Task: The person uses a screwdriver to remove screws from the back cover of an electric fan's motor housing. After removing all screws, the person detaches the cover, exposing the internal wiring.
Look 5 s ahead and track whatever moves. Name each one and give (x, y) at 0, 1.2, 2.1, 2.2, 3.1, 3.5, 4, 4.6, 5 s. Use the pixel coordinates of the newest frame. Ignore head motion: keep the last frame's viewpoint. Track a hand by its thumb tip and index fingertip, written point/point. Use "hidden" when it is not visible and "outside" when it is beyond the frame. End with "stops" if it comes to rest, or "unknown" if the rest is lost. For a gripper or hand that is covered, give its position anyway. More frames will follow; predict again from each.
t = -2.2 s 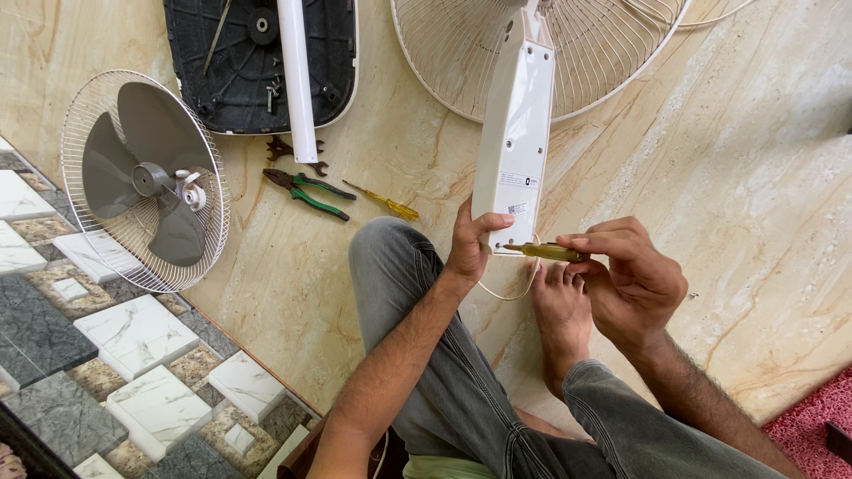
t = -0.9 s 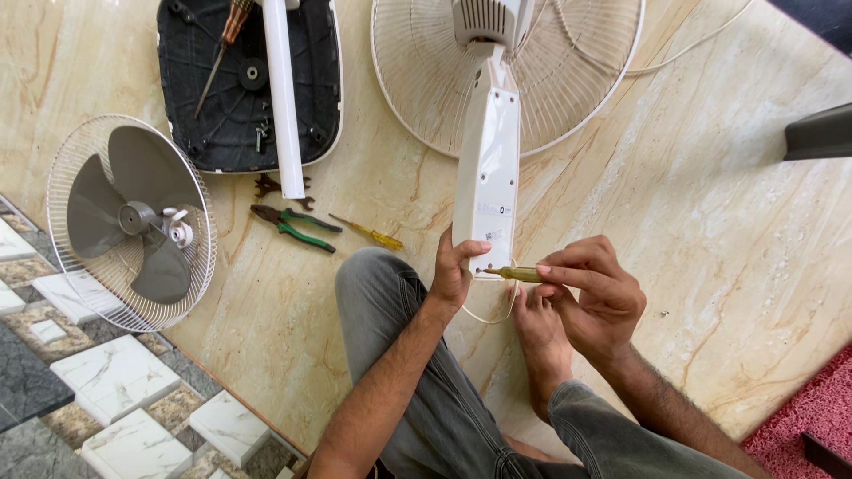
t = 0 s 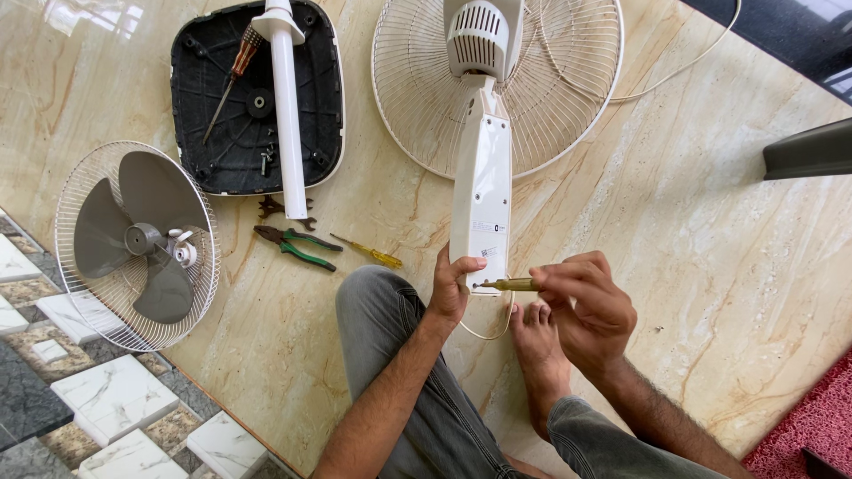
yellow-handled tester screwdriver: (516, 285) (510, 286) (513, 288) (516, 284) (552, 275) (540, 275) (535, 277) (533, 279) (526, 277)
right hand: (536, 285)/(537, 274) (527, 312)/(537, 291) (524, 301)/(537, 284) (531, 287)/(540, 269) (576, 270)/(590, 252) (553, 275)/(564, 256) (539, 281)/(558, 264) (544, 281)/(554, 267) (545, 277)/(541, 264)

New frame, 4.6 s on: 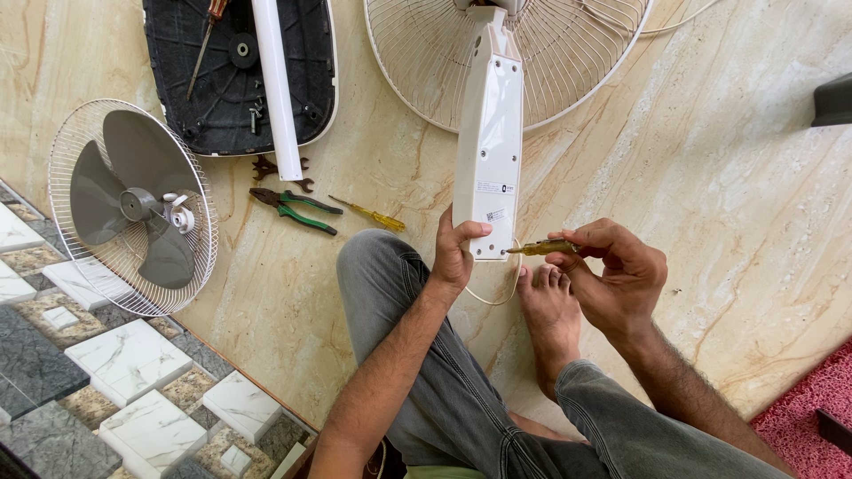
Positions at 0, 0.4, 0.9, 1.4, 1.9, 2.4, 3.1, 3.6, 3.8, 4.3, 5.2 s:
yellow-handled tester screwdriver: (543, 247) (536, 246) (530, 252) (541, 250) (539, 250) (541, 252) (540, 249) (540, 253) (539, 251) (533, 254) (530, 259)
right hand: (555, 250)/(566, 236) (557, 246)/(552, 232) (544, 256)/(543, 254) (552, 251)/(568, 233) (548, 252)/(563, 241) (556, 254)/(565, 242) (565, 251)/(567, 238) (554, 264)/(567, 249) (559, 258)/(573, 245) (551, 258)/(558, 249) (539, 289)/(549, 260)

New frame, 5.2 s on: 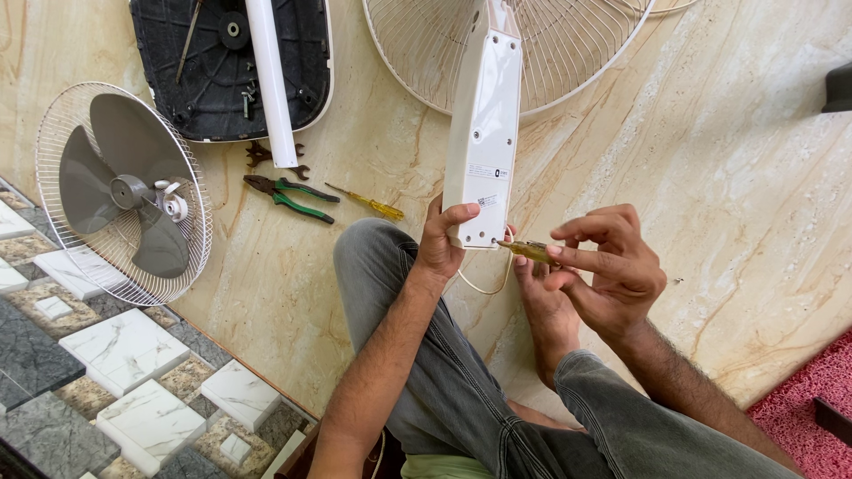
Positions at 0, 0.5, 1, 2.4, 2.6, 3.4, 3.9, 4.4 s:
right hand: (540, 280)/(550, 250) (550, 242)/(557, 244) (551, 242)/(566, 236) (544, 264)/(562, 247) (555, 246)/(560, 236) (560, 258)/(575, 239) (558, 246)/(576, 239) (567, 241)/(582, 234)

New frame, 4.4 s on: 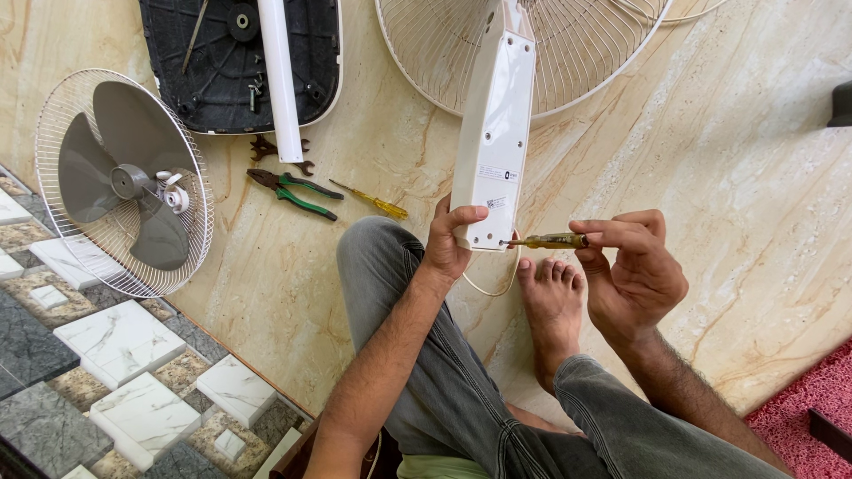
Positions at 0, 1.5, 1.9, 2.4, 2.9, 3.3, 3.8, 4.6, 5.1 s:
yellow-handled tester screwdriver: (549, 241) (546, 238) (544, 240) (564, 234) (544, 249) (544, 251) (541, 253) stops
right hand: (574, 243)/(589, 237) (574, 236)/(579, 229) (560, 246)/(579, 234) (585, 243)/(606, 226) (564, 258)/(583, 240) (561, 264)/(581, 243) (559, 268)/(580, 247) (564, 266)/(581, 242) (556, 273)/(574, 252)

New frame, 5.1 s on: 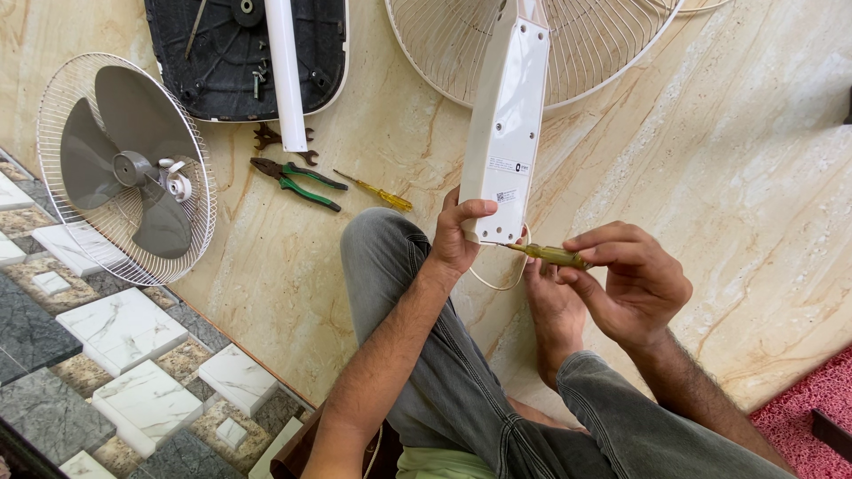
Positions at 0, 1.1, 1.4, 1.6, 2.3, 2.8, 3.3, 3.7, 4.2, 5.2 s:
yellow-handled tester screwdriver: (550, 254) (484, 286) (483, 278) (483, 274) (556, 260) (521, 264) (516, 274) (517, 273) (490, 293) (484, 277)
right hand: (567, 271)/(587, 250) (481, 330)/(466, 330) (472, 329)/(456, 320) (470, 322)/(456, 311) (564, 284)/(587, 257) (545, 297)/(556, 285) (528, 316)/(536, 306) (524, 318)/(529, 306) (492, 343)/(472, 334) (479, 319)/(457, 308)

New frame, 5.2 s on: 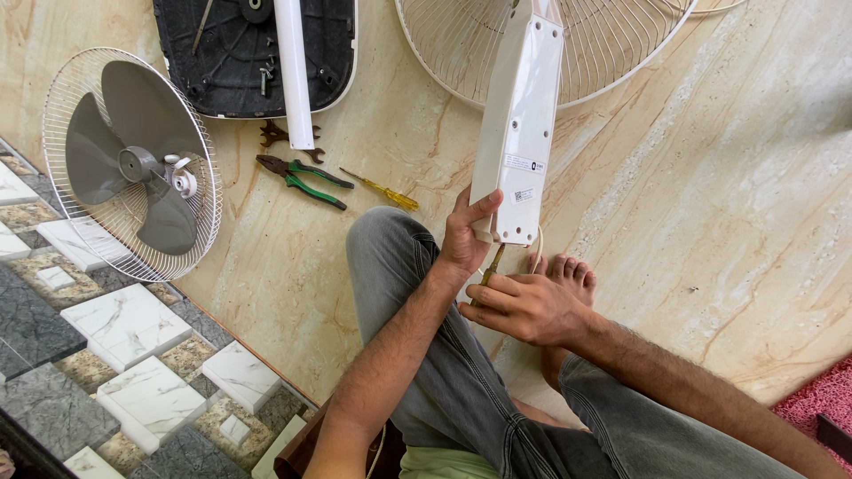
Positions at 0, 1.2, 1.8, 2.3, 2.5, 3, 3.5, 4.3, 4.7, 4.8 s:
yellow-handled tester screwdriver: (489, 274) (497, 263) (552, 327) (558, 212) (568, 202) (587, 196) (614, 199) (584, 73) (602, 81) (599, 80)
white back cover with label: (530, 132) (535, 127) (533, 123) (539, 133) (541, 135) (551, 136) (562, 136) (548, 146) stops
left hand: (494, 192)/(508, 180) (497, 225)/(521, 185) (494, 219)/(523, 183) (497, 224)/(541, 181) (505, 227)/(549, 182) (506, 229)/(542, 181) (509, 229)/(529, 185) (513, 231)/(533, 192) (486, 167)/(521, 164) (481, 152)/(520, 150)
right hand: (483, 316)/(461, 305) (487, 309)/(464, 300) (547, 321)/(542, 316) (501, 245)/(556, 185) (513, 241)/(561, 200) (525, 238)/(575, 200) (548, 237)/(599, 201) (520, 123)/(578, 87) (535, 124)/(589, 96) (535, 124)/(588, 96)

